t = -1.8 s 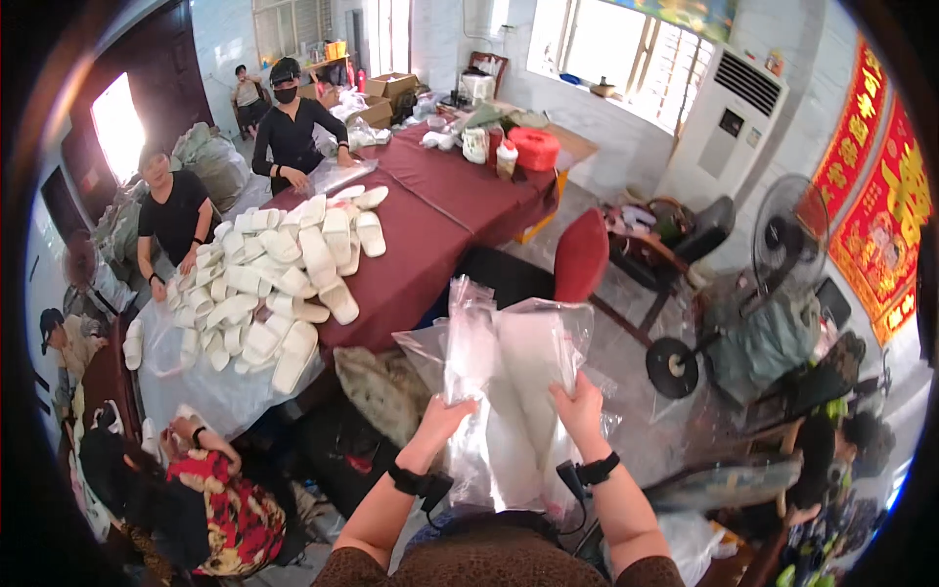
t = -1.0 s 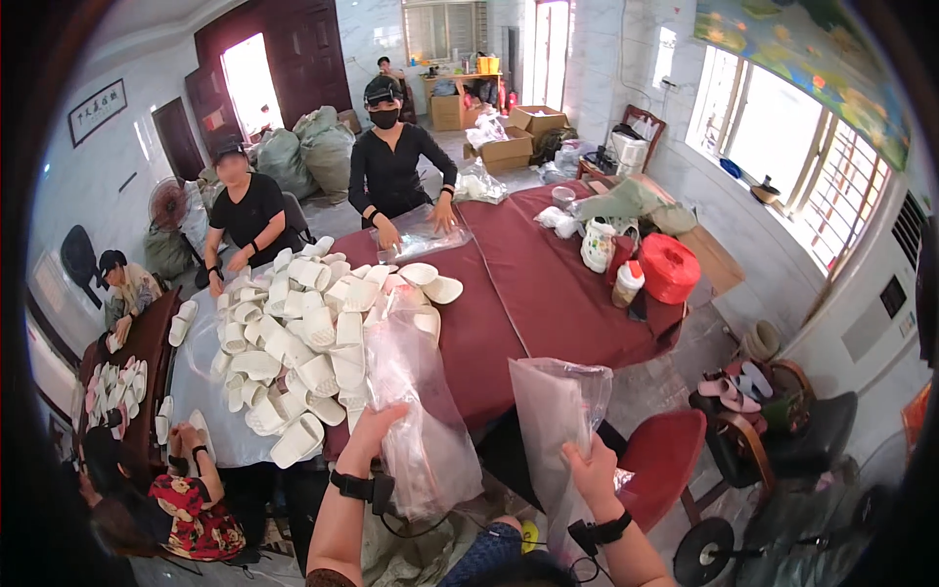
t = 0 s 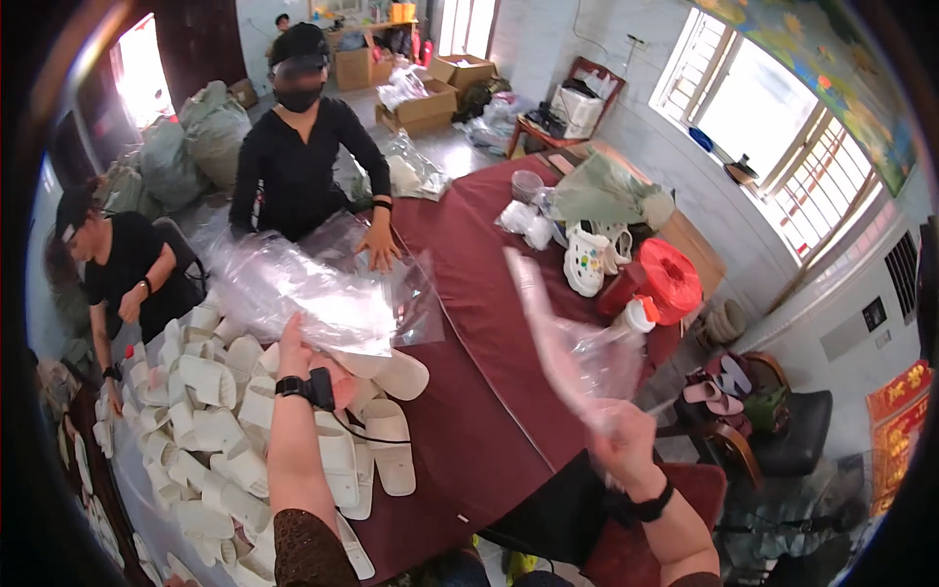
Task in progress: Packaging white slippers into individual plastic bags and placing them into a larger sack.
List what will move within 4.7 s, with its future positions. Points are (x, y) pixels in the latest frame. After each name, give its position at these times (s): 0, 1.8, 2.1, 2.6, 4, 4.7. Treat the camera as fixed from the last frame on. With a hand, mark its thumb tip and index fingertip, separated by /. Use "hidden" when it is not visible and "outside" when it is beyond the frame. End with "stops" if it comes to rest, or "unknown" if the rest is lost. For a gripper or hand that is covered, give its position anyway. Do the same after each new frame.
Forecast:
bundle of clear plastic bags: (305, 293) (327, 280) stops
stack of pink-edged clear plastic bags: (580, 352) (520, 416) (514, 417) (514, 419) (517, 416) (518, 411)
loose crumpled clear plastic bag: hidden (544, 464) (550, 462) (544, 441) (543, 443) (538, 450)
left hand: (295, 312)/(301, 309) (499, 470)/(501, 441) (508, 466)/(504, 438) (493, 440)/(473, 430) (485, 439)/(463, 426) (465, 421)/(439, 404)
right hand: (592, 429)/(592, 417) (560, 429)/(576, 409) (580, 426)/(599, 416) (578, 435)/(592, 432) (577, 449)/(580, 441) (563, 460)/(576, 447)

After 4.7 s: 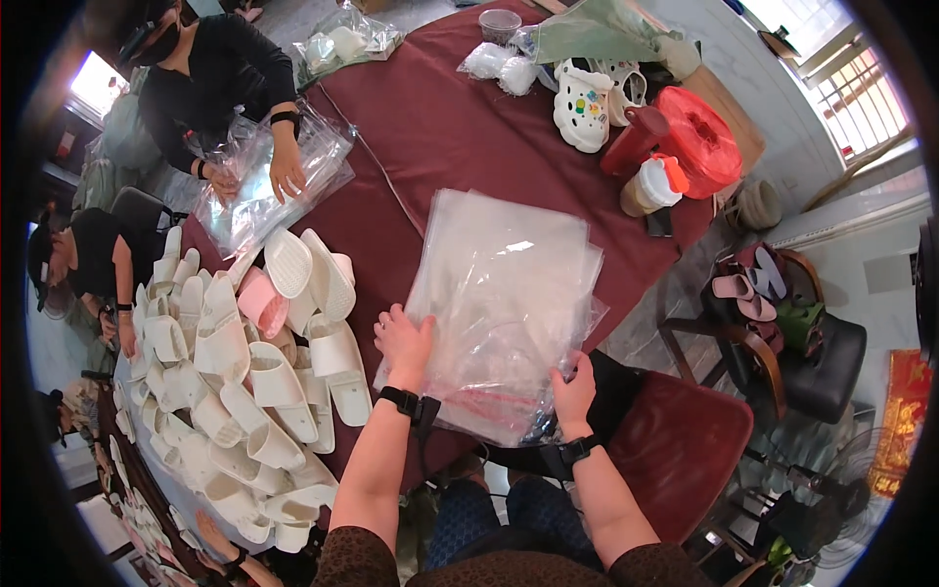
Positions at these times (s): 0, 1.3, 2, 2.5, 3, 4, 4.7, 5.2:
stack of pink-edged clear plastic bags: (496, 308) (516, 274) (511, 285) (512, 295) (498, 313) stops
loose crumpled clear plastic bag: (521, 360) (294, 144) (315, 151) (315, 151) hidden hidden hidden hidden
left hand: (430, 324)/(396, 305) (455, 327)/(434, 317) (443, 325)/(433, 326) (453, 326)/(415, 306) (433, 325)/(398, 304) stops
right hand: (555, 372)/(572, 355) (307, 191)/(314, 179) (301, 223)/(311, 231) (388, 274)/(394, 271) (571, 400)/(584, 393) (575, 367)/(580, 362) (568, 366)/(566, 361) (565, 365)/(564, 371)

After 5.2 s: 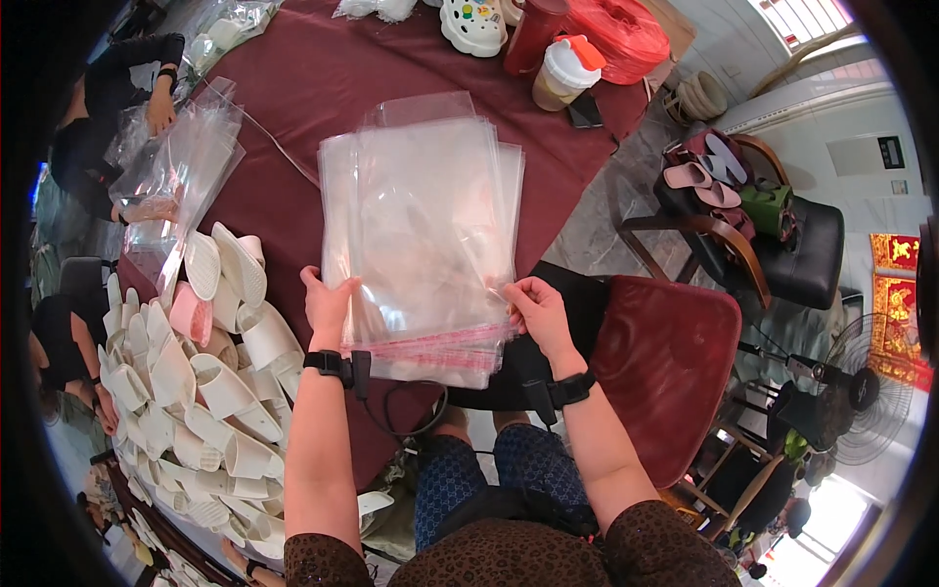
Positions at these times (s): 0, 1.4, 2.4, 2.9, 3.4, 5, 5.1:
stack of pink-edged clear plastic bags: (421, 249) (422, 249) (426, 253) (436, 252) stops
left hand: (355, 279)/(316, 270) (353, 278)/(314, 270) (343, 323)/(333, 307) (344, 318)/(341, 311) (357, 319)/(339, 312) (364, 333)/(344, 316) (378, 335)/(359, 322)
right hand: (508, 288)/(510, 294) (502, 310)/(513, 314) (510, 315)/(516, 318) (532, 300)/(533, 298) (518, 312)/(522, 302) (536, 307)/(536, 294) (536, 308)/(536, 294)

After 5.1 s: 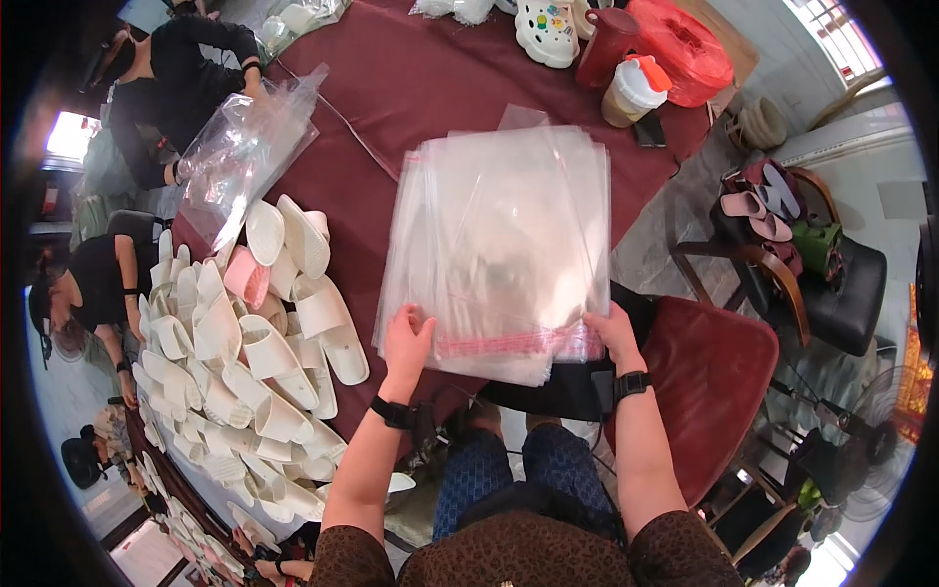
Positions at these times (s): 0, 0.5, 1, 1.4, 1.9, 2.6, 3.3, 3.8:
stack of pink-edged clear plastic bags: (502, 252) (503, 253) (500, 249) (503, 249) (506, 251) (483, 260) stops
left hand: (431, 322)/(414, 307) (443, 321)/(430, 310) (434, 321)/(427, 306) (430, 319)/(427, 305) (412, 318)/(405, 296) (445, 328)/(446, 306) (427, 299)/(428, 292) (414, 295)/(416, 292)
right hand: (585, 317)/(587, 304) (586, 327)/(587, 305) (592, 315)/(592, 299) (593, 312)/(594, 298) (598, 316)/(599, 301) (738, 235)/(730, 208) (420, 340)/(427, 323) (548, 340)/(547, 318)

